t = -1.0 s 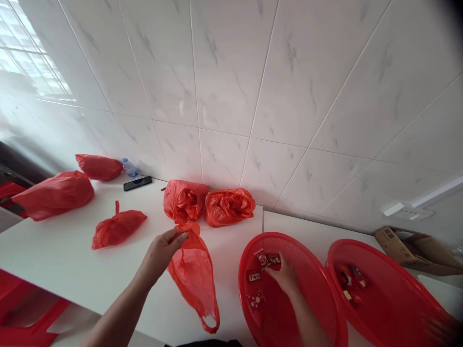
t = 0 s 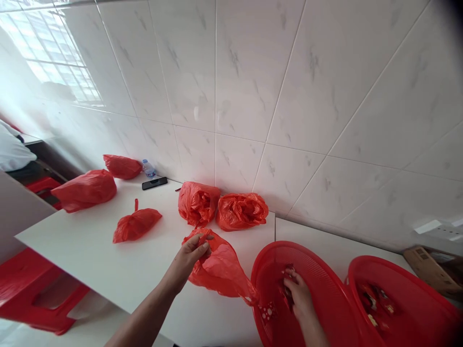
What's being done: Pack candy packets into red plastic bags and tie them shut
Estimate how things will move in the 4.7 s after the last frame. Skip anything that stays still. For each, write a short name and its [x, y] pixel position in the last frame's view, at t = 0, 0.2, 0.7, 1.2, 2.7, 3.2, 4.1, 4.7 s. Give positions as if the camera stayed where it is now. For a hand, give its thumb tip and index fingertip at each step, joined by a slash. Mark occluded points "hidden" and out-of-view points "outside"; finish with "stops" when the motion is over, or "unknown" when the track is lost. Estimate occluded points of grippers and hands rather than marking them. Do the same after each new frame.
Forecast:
red plastic bag: [219, 267] [221, 263] [220, 251] [221, 250] [209, 250] [206, 251] [224, 252] [226, 253]
handful of red candy packets: [288, 287] [258, 274] [209, 256] [213, 252] [199, 245] [194, 250] [212, 251] [215, 252]
red candy packet with oval logo: hidden [262, 286] [181, 314] [181, 314] [196, 309] [208, 254] [211, 252] [216, 255]
red candy packet with white flower pattern: [268, 312] [268, 312] [268, 312] [267, 294] hidden hidden [228, 252] [230, 254]
left hand: [208, 241]/[214, 239] [210, 242]/[216, 239] [208, 240]/[214, 236] [206, 239]/[210, 232] [194, 247]/[198, 236] [192, 245]/[196, 228] [205, 251]/[207, 229] [208, 248]/[208, 226]
right hand: [283, 276]/[286, 269] [254, 261]/[257, 250] [258, 260]/[256, 257] [267, 299]/[271, 302] [201, 312]/[198, 314] [215, 267]/[212, 256] unknown

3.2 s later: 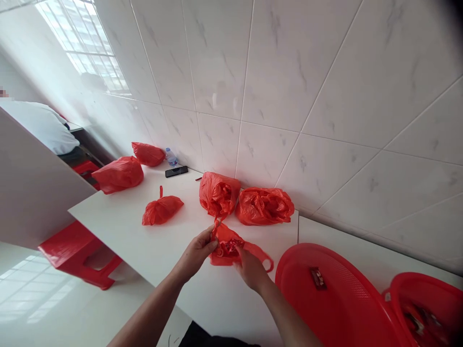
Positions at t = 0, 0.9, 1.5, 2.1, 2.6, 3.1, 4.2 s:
red plastic bag: [233, 248] [251, 251] [252, 251] [254, 257] [248, 292] [251, 289] [254, 282]
handful of red candy packets: [227, 250] [247, 254] [247, 256] hidden hidden hidden hidden
red candy packet with oval logo: [234, 251] [250, 257] [249, 257] hidden hidden hidden hidden
left hand: [219, 240]/[222, 222] [233, 249]/[233, 224] [237, 246]/[234, 221] [226, 239]/[229, 237] [246, 265]/[255, 261] [246, 262]/[247, 268] [239, 269]/[239, 270]

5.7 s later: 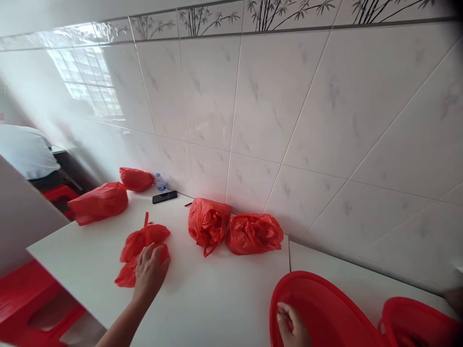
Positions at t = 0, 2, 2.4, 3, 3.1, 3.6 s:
red plastic bag: hidden hidden hidden [245, 327] [241, 319] [241, 301]
left hand: [165, 257]/[164, 248] [235, 240]/[239, 226] [225, 291]/[231, 268] outside/[256, 322] outside/[259, 328] [236, 265]/[237, 270]

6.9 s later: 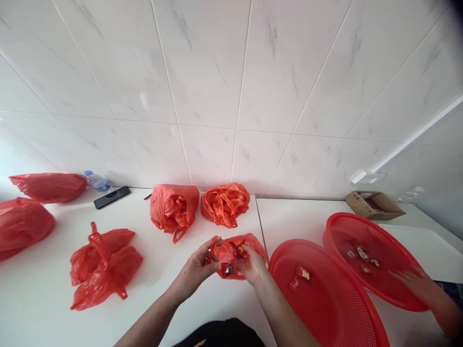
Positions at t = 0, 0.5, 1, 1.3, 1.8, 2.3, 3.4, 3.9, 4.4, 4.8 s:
red plastic bag: [237, 256] [235, 255] [233, 256] [232, 256] [229, 255] [230, 255] [229, 253] [222, 260] [217, 269] [218, 294]
handful of red candy packets: [270, 270] [233, 253] [227, 255] [222, 257] [215, 259] [215, 260] [204, 265] [198, 275] hidden hidden
red and gold candy packet: [304, 274] [299, 274] [296, 273] [287, 257] hidden hidden hidden hidden hidden hidden
small red candy packet: [294, 284] [294, 284] [294, 284] [294, 284] [294, 284] [282, 275] hidden hidden hidden hidden
left hand: [220, 262]/[221, 237] [219, 257]/[219, 235] [216, 259]/[217, 236] [215, 260]/[215, 235] [213, 261]/[213, 236] [213, 261]/[213, 236] [206, 257]/[206, 234] [200, 259]/[203, 238] [193, 255]/[197, 262] [220, 278]/[215, 259]

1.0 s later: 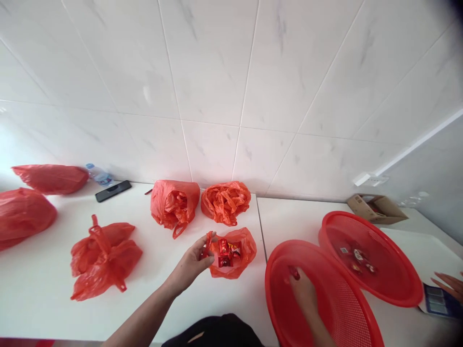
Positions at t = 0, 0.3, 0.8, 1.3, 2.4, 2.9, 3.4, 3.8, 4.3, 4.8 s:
red plastic bag: [232, 254] [232, 253] [229, 252] [230, 253] [229, 251] [221, 257] [217, 266] [217, 290] [219, 285] [220, 285]
handful of red candy packets: [227, 254] [222, 255] [214, 258] [214, 258] [200, 264] [193, 275] hidden hidden hidden hidden
red and gold candy packet: [294, 273] [286, 257] hidden hidden hidden hidden hidden hidden hidden hidden
small red candy packet: [299, 286] [299, 286] [299, 286] [278, 275] hidden hidden hidden hidden hidden hidden
left hand: [216, 256]/[217, 233] [215, 257]/[216, 232] [213, 258]/[213, 233] [213, 258]/[213, 233] [206, 253]/[206, 231] [199, 255]/[203, 235] [193, 251]/[197, 258] [219, 274]/[215, 256] [209, 260]/[210, 257] [209, 262]/[213, 261]
right hand: [290, 272]/[288, 269] [282, 255]/[280, 253] [278, 256]/[275, 257] [278, 273]/[280, 278] [257, 230]/[256, 235] [235, 252]/[254, 227] [237, 243]/[233, 242] [216, 263]/[218, 265] [227, 256]/[224, 259] unknown

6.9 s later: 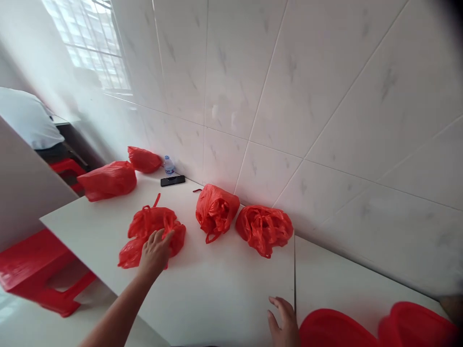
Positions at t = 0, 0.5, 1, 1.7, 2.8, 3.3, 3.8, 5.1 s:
red plastic bag: hidden hidden [278, 220] [263, 291] [249, 310] [278, 282] [250, 330] [257, 306]
left hand: [166, 248]/[172, 234] [201, 288]/[215, 265] [199, 309]/[213, 282] [233, 274]/[236, 279] [239, 282]/[235, 287] [227, 275]/[230, 278] [231, 314]/[223, 313] [242, 279]/[241, 284]
right hand: [269, 308]/[268, 300] [260, 264]/[257, 250] [276, 234]/[279, 224] [281, 301]/[277, 298] unknown

